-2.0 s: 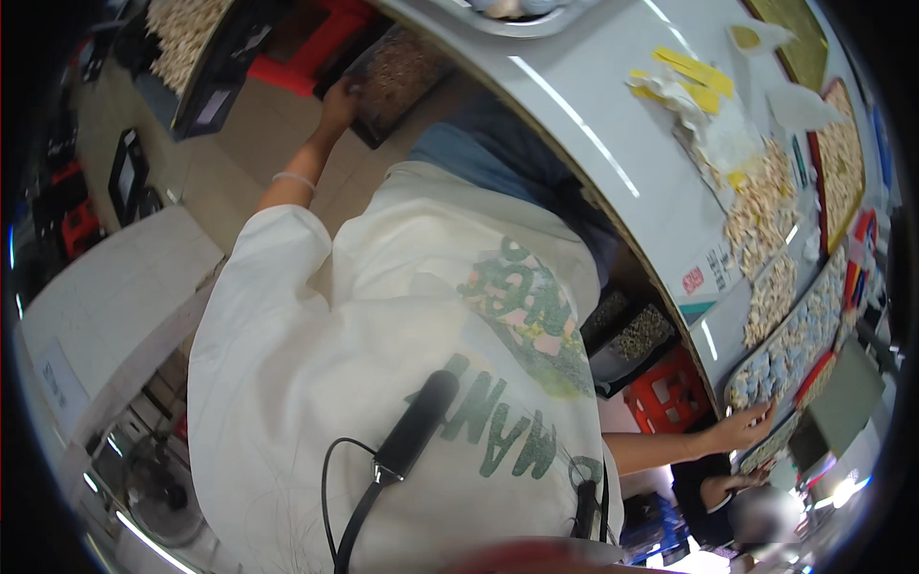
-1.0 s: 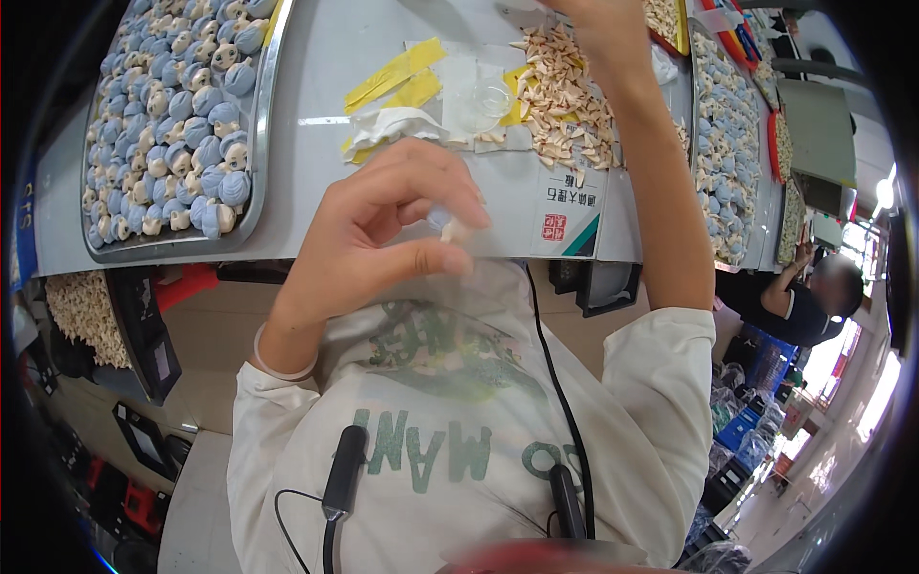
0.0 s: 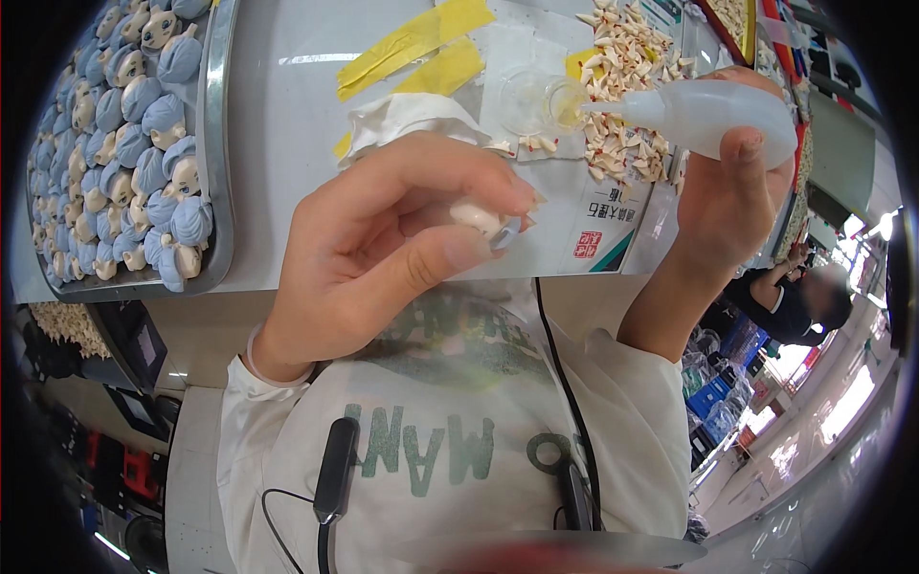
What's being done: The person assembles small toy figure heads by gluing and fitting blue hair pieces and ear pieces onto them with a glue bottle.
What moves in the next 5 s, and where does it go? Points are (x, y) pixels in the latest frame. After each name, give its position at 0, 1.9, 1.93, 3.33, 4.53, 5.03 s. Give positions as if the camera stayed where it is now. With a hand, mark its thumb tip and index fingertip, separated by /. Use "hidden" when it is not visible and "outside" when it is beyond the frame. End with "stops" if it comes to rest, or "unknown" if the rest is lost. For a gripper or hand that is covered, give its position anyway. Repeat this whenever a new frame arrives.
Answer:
blue-haired doll head: (485, 224) (505, 252) (504, 250) (487, 217) (485, 226) (473, 220)
small pointed ear piece: hidden hidden hidden (675, 195) (588, 94) (566, 247)
left hand: (489, 254)/(496, 176) (488, 268)/(525, 217) (486, 269)/(522, 220) (496, 261)/(487, 159) (496, 302)/(490, 182) (478, 307)/(456, 134)
right hand: (745, 136)/(731, 75) (683, 28)/(686, 14) (670, 35)/(672, 21) (664, 209)/(687, 193) (607, 97)/(620, 80) (576, 287)/(607, 228)

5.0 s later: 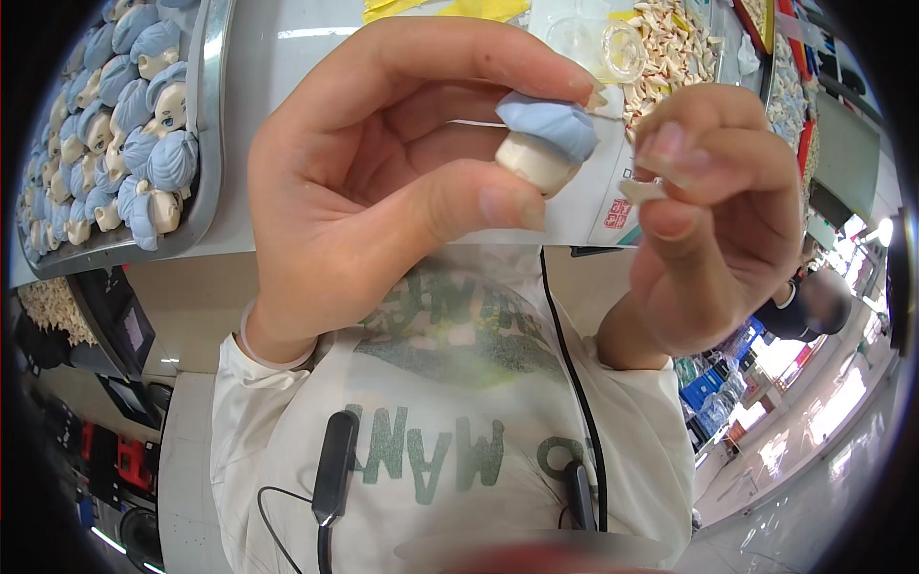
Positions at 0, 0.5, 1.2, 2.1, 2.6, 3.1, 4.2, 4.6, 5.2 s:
blue-haired doll head: (544, 141) (531, 174) (529, 140) (514, 98) (503, 135) (510, 114) (516, 142) (547, 152) (543, 199)
small pointed ear piece: (642, 189) (577, 187) (557, 158) (538, 120) (547, 167) (557, 153) hidden hidden hidden
small pointed ear piece: hidden hidden hidden (760, 171) (772, 165) (796, 152) (627, 46) (631, 218) (573, 206)
left hand: (560, 247)/(513, 50) (532, 258)/(524, 105) (553, 197)/(492, 54) (531, 169)/(482, 23) (494, 191)/(500, 46) (520, 162)/(505, 27) (536, 312)/(531, 88) (553, 257)/(545, 80) (531, 238)/(557, 135)
right hand: (658, 235)/(683, 172) (528, 201)/(605, 192) (732, 154)/(739, 128) (770, 173)/(780, 161) (839, 233)/(843, 200) (813, 194)/(802, 134) (640, 60)/(663, 51) (616, 273)/(667, 194) (578, 188)/(621, 189)

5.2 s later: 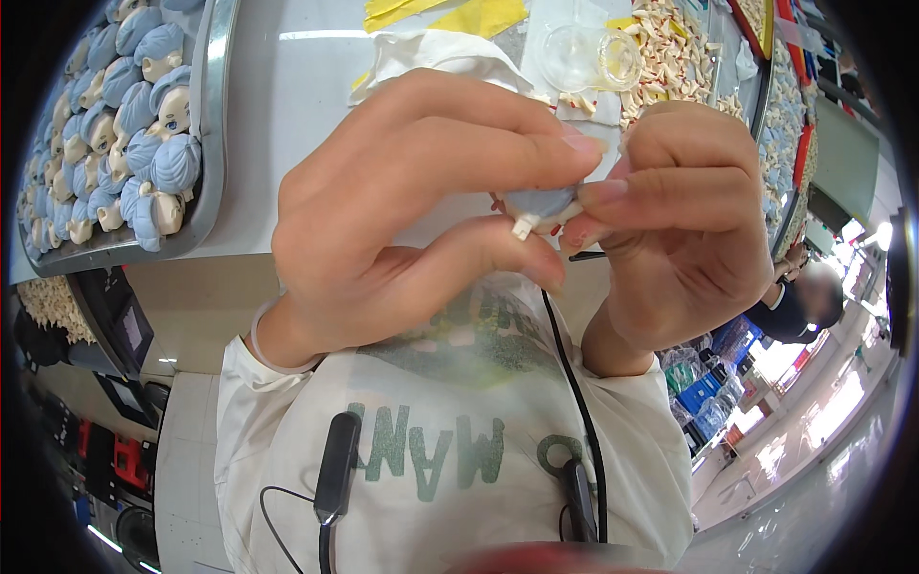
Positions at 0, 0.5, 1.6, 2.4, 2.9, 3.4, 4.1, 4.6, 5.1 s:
blue-haired doll head: (540, 205) (540, 177) (460, 131) (505, 206) (526, 203) (514, 201) (536, 218) (540, 227) (540, 217)
small pointed ear piece: hidden hidden hidden (563, 199) (561, 196) (548, 202) (564, 237) (558, 246) (554, 232)
small pointed ear piece: (569, 212) (567, 191) (415, 144) hidden hidden hidden hidden hidden hidden
left hand: (528, 244)/(554, 143) (546, 257)/(550, 114) (519, 216)/(501, 53) (504, 366)/(491, 111) (547, 302)/(511, 116) (532, 296)/(495, 127) (537, 317)/(518, 139) (540, 337)/(531, 154) (567, 307)/(538, 144)
right hand: (574, 195)/(616, 197) (549, 224)/(616, 152) (578, 200)/(640, 149) (545, 225)/(589, 117) (554, 210)/(606, 176) (559, 186)/(589, 187) (561, 212)/(615, 202) (571, 217)/(613, 226) (576, 199)/(616, 211)

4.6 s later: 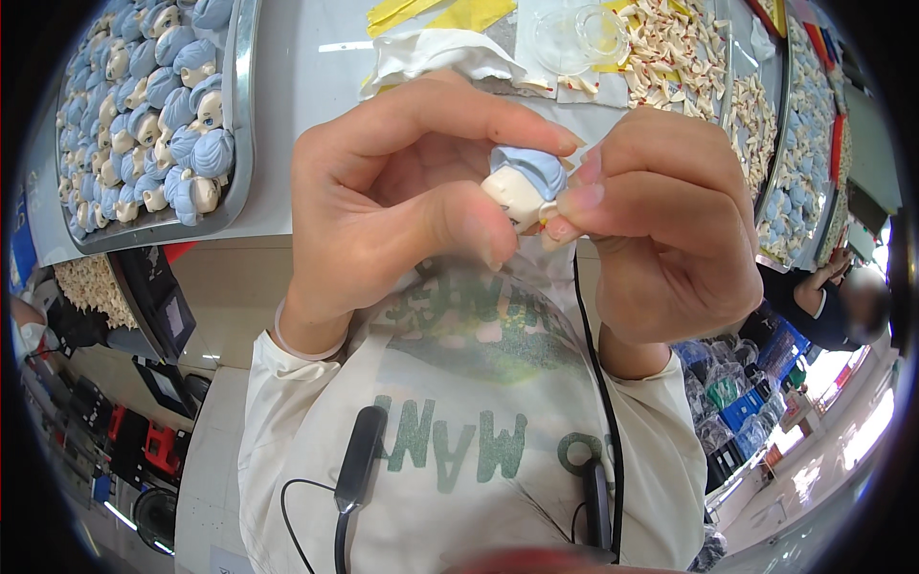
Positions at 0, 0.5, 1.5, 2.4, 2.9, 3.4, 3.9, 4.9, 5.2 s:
blue-haired doll head: (523, 187) (521, 176) (531, 181) (544, 141) (526, 158) (515, 164) (513, 158) (543, 141) (499, 183)
small pointed ear piece: (550, 211) (547, 199) (562, 204) (542, 195) (531, 190) (521, 193) (522, 177) (581, 153) hidden
left hand: (512, 287)/(522, 127) (531, 249)/(529, 117) (530, 250)/(515, 123) (522, 178)/(546, 78) (493, 189)/(533, 92) (496, 194)/(522, 96) (472, 183)/(520, 93) (535, 198)/(517, 67) (479, 214)/(451, 85)
right hand: (566, 185)/(600, 185) (572, 169)/(602, 170) (577, 182)/(611, 181) (553, 165)/(595, 153) (534, 175)/(585, 150) (516, 197)/(567, 171) (535, 180)/(580, 152) (569, 175)/(630, 118) (502, 229)/(561, 140)

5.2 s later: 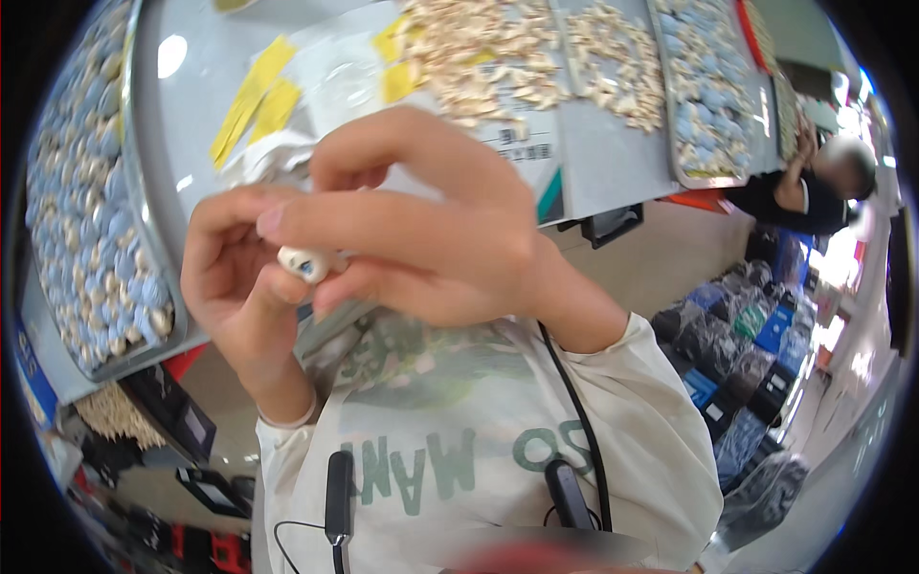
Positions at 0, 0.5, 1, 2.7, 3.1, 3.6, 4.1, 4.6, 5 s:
blue-haired doll head: (307, 258) (706, 102) (737, 95) hidden hidden hidden hidden hidden hidden
blue-haired doll head: (152, 323) (152, 323) hidden (118, 362) (302, 220) (372, 218) (364, 199) (385, 213) (404, 230)
small pointed ear piece: hidden hidden hidden hidden (591, 23) (390, 68) (427, 88) (372, 238) (388, 240)
left hand: (290, 291)/(267, 192) (312, 269)/(336, 264) (222, 362)/(226, 316) (126, 358)/(105, 328) (294, 278)/(281, 185) (348, 271)/(333, 191) (324, 237)/(323, 163) (389, 288)/(330, 187) (392, 271)/(342, 197)
right hand: (340, 287)/(306, 217) (686, 113)/(697, 85) (730, 96)/(735, 81) (676, 73)/(678, 62) (596, 26)/(607, 1) (394, 49)/(398, 28) (407, 99)/(431, 53) (364, 245)/(393, 198) (395, 212)/(397, 209)

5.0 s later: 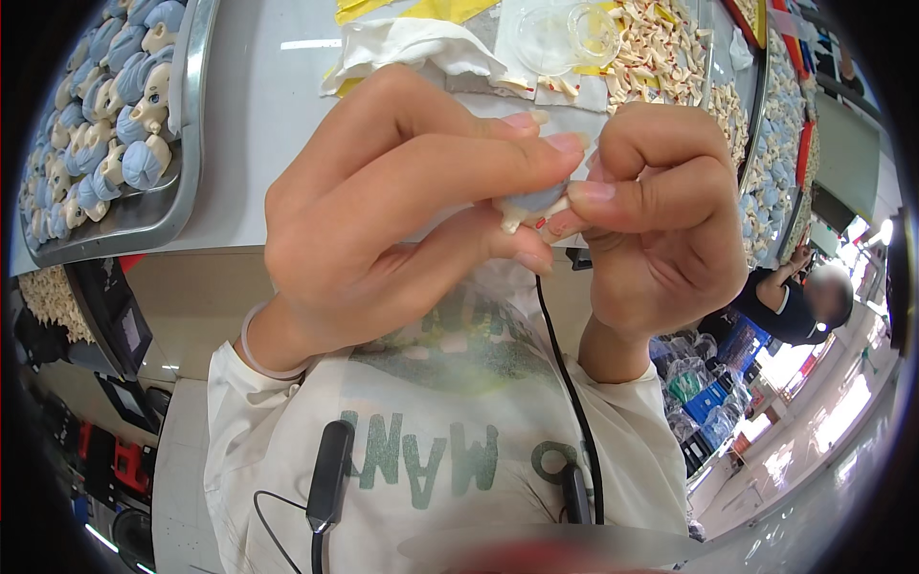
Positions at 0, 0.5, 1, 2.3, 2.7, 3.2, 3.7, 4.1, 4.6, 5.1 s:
blue-haired doll head: (531, 204) (515, 158) hidden (517, 151) (521, 152) (503, 150) (516, 146) (499, 130) (515, 160) (517, 155)
small pointed ear piece: (550, 214) (544, 176) hidden (537, 173) (507, 166) (460, 157) (465, 133) (445, 115) (460, 125) (473, 133)
small pointed ear piece: hidden hidden (642, 68) (685, 183) (689, 204) (716, 183) (754, 213) (717, 91) (644, 30) (611, 45)
left hand: (518, 245)/(537, 144) (534, 228)/(526, 106) unknown
right hand: (560, 187)/(595, 191) (700, 118)/(721, 87) (675, 77)/(669, 58) (691, 190)/(696, 167) (690, 215)/(695, 191) (720, 188)/(723, 165) (768, 227)/(760, 180) (728, 93)/(734, 79) (667, 31)/(685, 8) (626, 40)/(643, 23)

